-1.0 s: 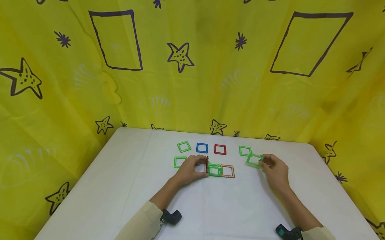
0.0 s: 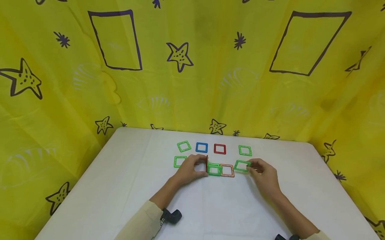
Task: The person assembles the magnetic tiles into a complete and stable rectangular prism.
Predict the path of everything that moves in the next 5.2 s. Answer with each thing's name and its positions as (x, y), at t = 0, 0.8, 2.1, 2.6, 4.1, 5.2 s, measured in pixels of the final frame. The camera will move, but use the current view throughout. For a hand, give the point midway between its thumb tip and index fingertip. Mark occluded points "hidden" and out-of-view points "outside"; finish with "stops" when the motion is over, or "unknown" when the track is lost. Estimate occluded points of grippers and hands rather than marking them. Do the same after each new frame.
green square magnetic tile: (242, 167) (235, 170) (227, 172) (228, 172) (207, 184) (205, 184)
partly built magnetic tile box: (218, 169) (218, 169) (218, 169) (219, 169) (213, 176) (211, 176)
right hand: (251, 166) (243, 170) (237, 173) (234, 179) (214, 197) (211, 195)

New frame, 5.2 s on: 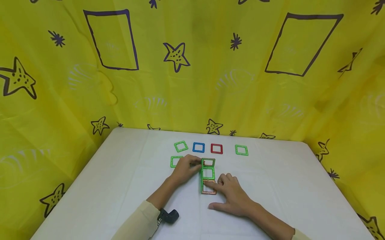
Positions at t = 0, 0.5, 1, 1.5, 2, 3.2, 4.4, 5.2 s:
right hand: (208, 195) (213, 187) (230, 166) (238, 158) (245, 151) (248, 151) stops

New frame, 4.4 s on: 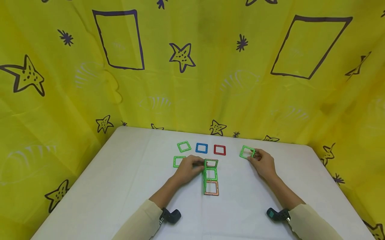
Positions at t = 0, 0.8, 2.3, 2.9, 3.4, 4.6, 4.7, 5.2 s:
green square magnetic tile: (247, 153) (244, 154) (237, 160) (232, 164) (228, 167) (218, 170) stops
right hand: (255, 155) (252, 156) (240, 167) (234, 172) (230, 175) (221, 177) stops

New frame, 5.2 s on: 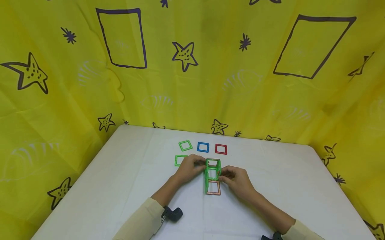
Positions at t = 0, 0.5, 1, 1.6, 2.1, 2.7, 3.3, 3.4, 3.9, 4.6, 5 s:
right hand: (221, 177) (221, 177) (222, 177) (228, 166) (230, 158) (230, 153) (230, 150) (229, 149) (228, 149) (231, 150) (232, 150)

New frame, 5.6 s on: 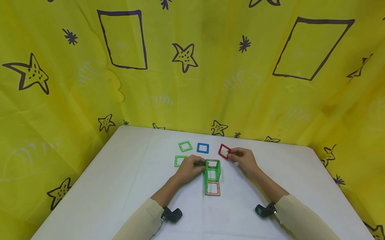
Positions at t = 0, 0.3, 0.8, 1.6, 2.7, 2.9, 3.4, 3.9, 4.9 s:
red square magnetic tile: (225, 152) (225, 153) (225, 156) (226, 161) (226, 169) (226, 170) (225, 173) (224, 177) (222, 183)
right hand: (232, 154) (231, 157) (230, 161) (229, 167) (230, 175) (229, 177) (228, 181) (227, 185) (226, 192)

